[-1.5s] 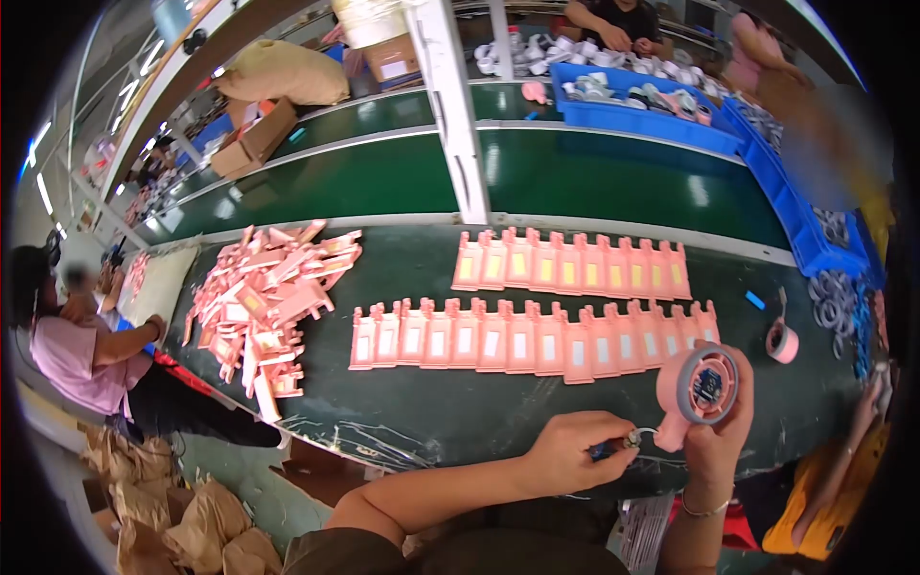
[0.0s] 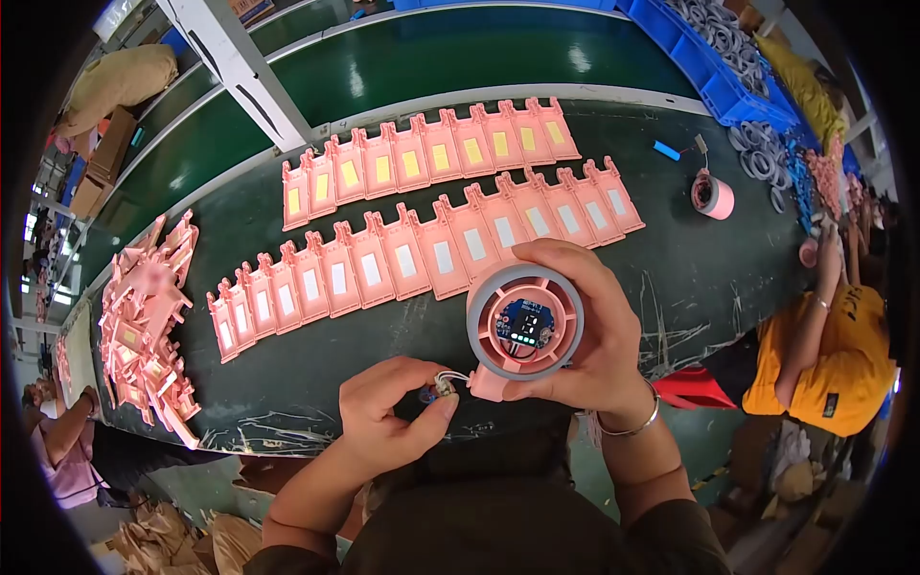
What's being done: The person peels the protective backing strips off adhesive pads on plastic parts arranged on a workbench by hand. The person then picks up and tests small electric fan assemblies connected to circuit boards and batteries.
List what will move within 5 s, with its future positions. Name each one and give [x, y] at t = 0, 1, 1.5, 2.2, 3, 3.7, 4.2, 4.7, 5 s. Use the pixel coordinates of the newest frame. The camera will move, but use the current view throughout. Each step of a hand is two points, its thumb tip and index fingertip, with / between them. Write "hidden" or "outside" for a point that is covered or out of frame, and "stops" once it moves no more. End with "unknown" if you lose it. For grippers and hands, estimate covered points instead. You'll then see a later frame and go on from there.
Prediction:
pink mini fan assembly with wired battery: [523, 322] [516, 344] [493, 348] [356, 303] [234, 185] [206, 153] [270, 93] [161, 159] [161, 159]
pink plastic handle shell with adhesive pad: [223, 329] [223, 329] [223, 329] [223, 329] [223, 329] [177, 207] [203, 134] [130, 204] [130, 204]
left hand: [449, 396]/[443, 376] [444, 402]/[440, 381] [433, 415]/[421, 390] [365, 403]/[346, 376] [215, 331]/[212, 320] [178, 207]/[179, 215] [232, 133]/[224, 124] [190, 296]/[175, 264] [256, 408]/[248, 381]
right hand: [499, 395]/[531, 256] [493, 413]/[531, 278] [461, 435]/[542, 244] [279, 401]/[399, 155] unknown

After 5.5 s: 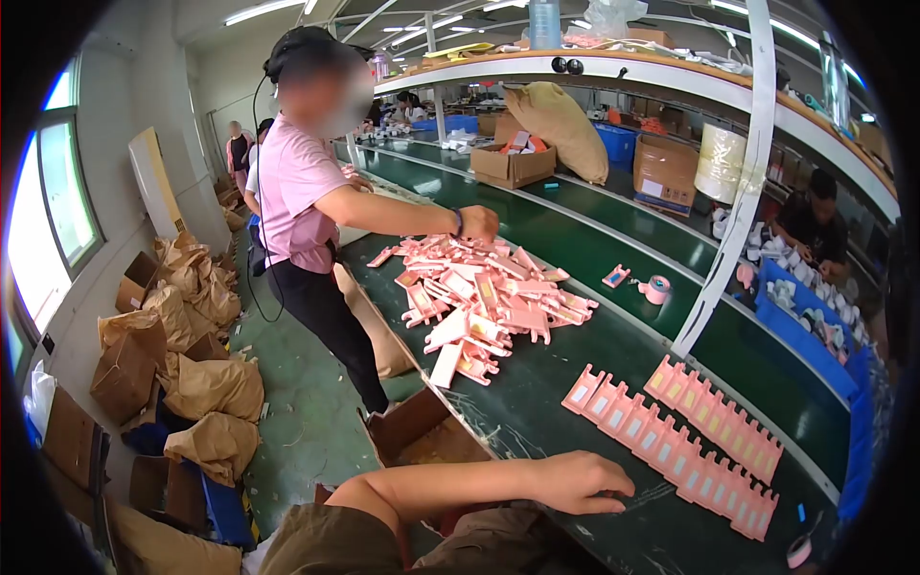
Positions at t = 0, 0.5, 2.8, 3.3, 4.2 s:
pink mini fan assembly with wired battery: [799, 551] [799, 551] hidden hidden [694, 569]
right hand: [748, 505]/[756, 474] [749, 536]/[769, 507] unknown

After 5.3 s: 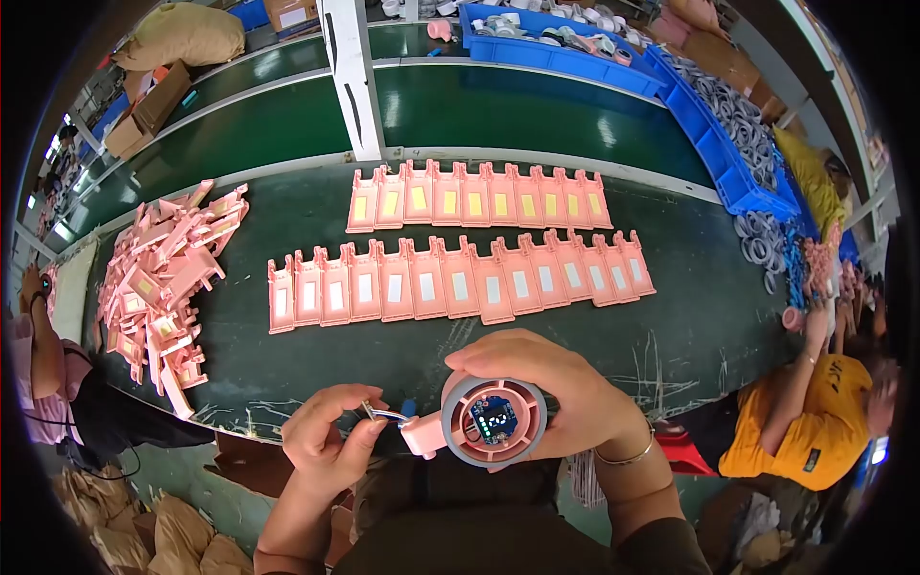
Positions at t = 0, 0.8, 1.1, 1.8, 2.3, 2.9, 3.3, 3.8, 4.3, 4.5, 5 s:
pink mini fan assembly with wired battery: [492, 420] [449, 418] [433, 411] [405, 372] [275, 239] [277, 196] [284, 200] [283, 188] [307, 119] [306, 97] [306, 97]
pink plastic handle shell with adhesive pad: [282, 298] [282, 298] [282, 298] [282, 298] [282, 298] [282, 298] [277, 297] [269, 279] [259, 129] [290, 114] [262, 132]
left hand: [385, 419]/[365, 396] [361, 425]/[340, 399] [355, 419]/[337, 393] [364, 414]/[348, 379] [269, 334]/[275, 318] [266, 288]/[263, 276] [275, 288]/[272, 282] [273, 282]/[269, 279] [268, 120]/[257, 128] [281, 128]/[275, 114] [301, 153]/[282, 157]
right hand: [489, 460]/[460, 368] [461, 455]/[423, 370] [451, 450]/[407, 363] [413, 430]/[370, 315] [318, 310]/[311, 192] [288, 230]/[296, 168] [296, 240]/[294, 177] [295, 234]/[293, 171] [292, 141]/[325, 115] [302, 143]/[317, 125] [217, 308]/[212, 269]

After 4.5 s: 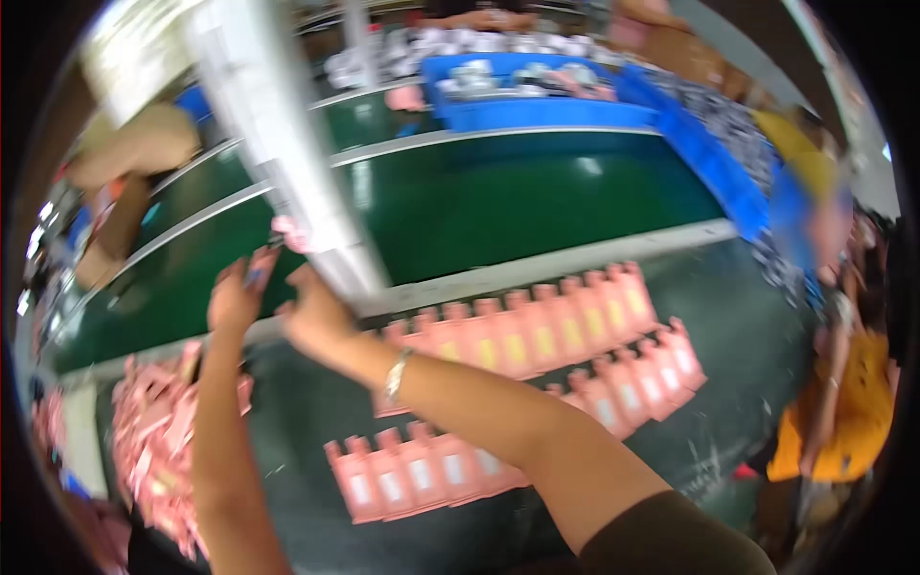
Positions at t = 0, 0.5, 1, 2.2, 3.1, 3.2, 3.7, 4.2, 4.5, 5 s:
pink mini fan assembly with wired battery: hidden [848, 346] [848, 346] [825, 374] [661, 518] [659, 518] outside outside [579, 571] [438, 495]
pink plastic handle shell with adhesive pad: [262, 267] [178, 308] stops
left hand: [256, 276]/[244, 257] [289, 308]/[267, 312] [299, 366]/[299, 350] [661, 470]/[658, 426] [576, 566]/[573, 561] [574, 567]/[571, 562] outside outside outside [354, 510]/[339, 499]
right hand: [288, 307]/[298, 275] [288, 567]/[260, 530] outside [849, 376]/[825, 342] [723, 542]/[646, 486] [719, 553]/[640, 484] outside outside outside/[555, 511] [452, 517]/[414, 446]

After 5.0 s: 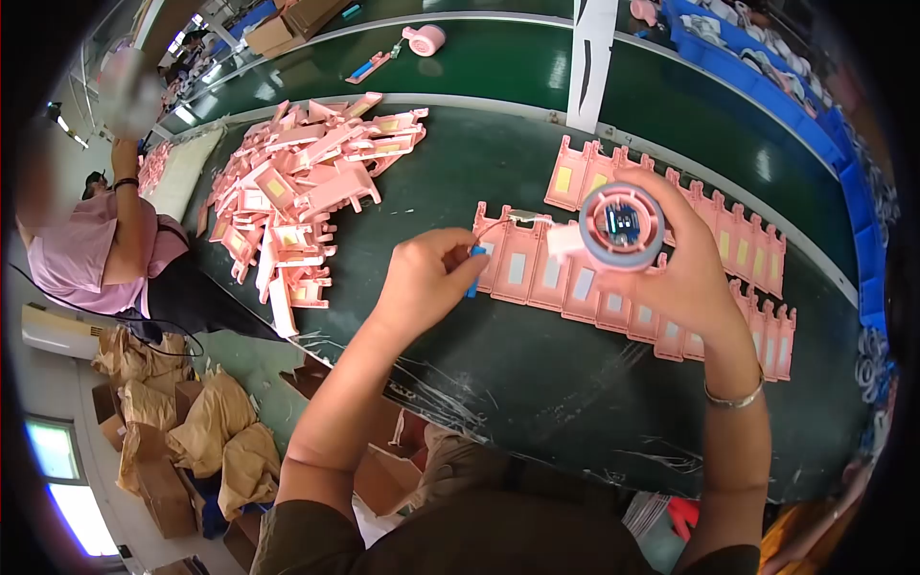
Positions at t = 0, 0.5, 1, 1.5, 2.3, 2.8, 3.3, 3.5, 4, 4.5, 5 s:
pink mini fan assembly with wired battery: [618, 230] [600, 203] [595, 202] [538, 137] [514, 75] [516, 67] [501, 67] [496, 65] [501, 47] stops
pink plastic handle shell with adhesive pad: [486, 256] [486, 251] [482, 247] [433, 131] [464, 74] [498, 40] [462, 41] stops
left hand: [478, 261]/[470, 245] [490, 237]/[477, 236] [494, 246]/[486, 238] [452, 135]/[440, 140] [469, 79]/[461, 85] [491, 77]/[477, 71] [488, 105]/[476, 82] [496, 87]/[475, 68] [557, 143]/[552, 124] [391, 241]/[383, 219] [323, 188]/[331, 175]
right hand: [600, 281]/[619, 178] [590, 257]/[593, 166] [591, 245]/[591, 165] [533, 169]/[539, 106] [489, 80]/[523, 69] [507, 86]/[525, 73] [602, 357]/[584, 310] [643, 420]/[632, 372] [645, 435]/[643, 388] [652, 456]/[660, 416] unknown

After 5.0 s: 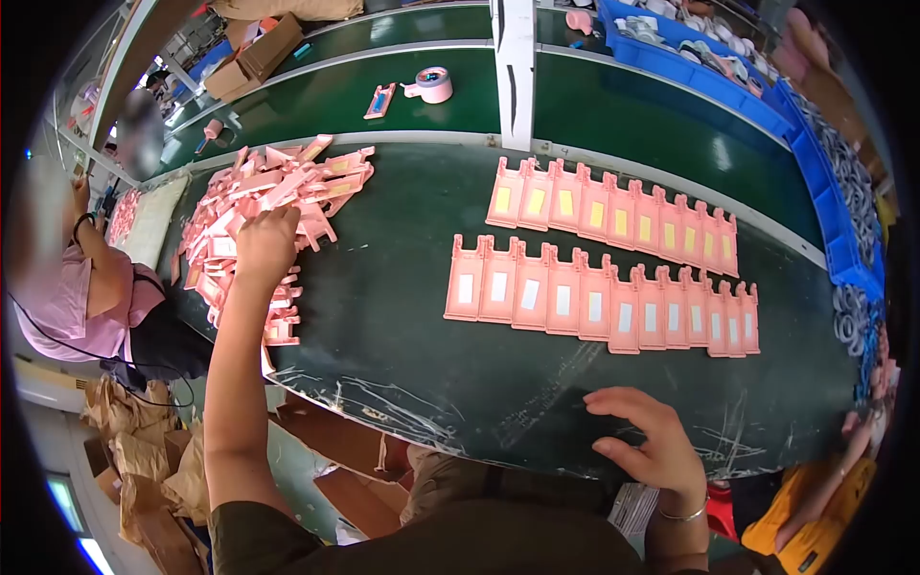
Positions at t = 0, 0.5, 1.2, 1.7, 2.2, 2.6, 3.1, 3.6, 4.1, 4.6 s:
pink plastic handle shell with adhesive pad: [280, 216] [437, 277] [432, 282] [429, 286] [424, 283] [427, 297] [432, 287] [428, 284] [427, 287] [434, 280]
yellow adhesive backing strip: hidden hidden [430, 288] [430, 288] [432, 290] [433, 292] [435, 294] [433, 304] [431, 317] [427, 335]
left hand: [283, 232]/[289, 219] [427, 275]/[446, 238] [428, 308]/[440, 251] [426, 320]/[431, 239] [431, 325]/[432, 237] [431, 325]/[432, 235] [430, 323]/[433, 236] [431, 321]/[435, 240] [431, 324]/[434, 237] [422, 331]/[426, 300]

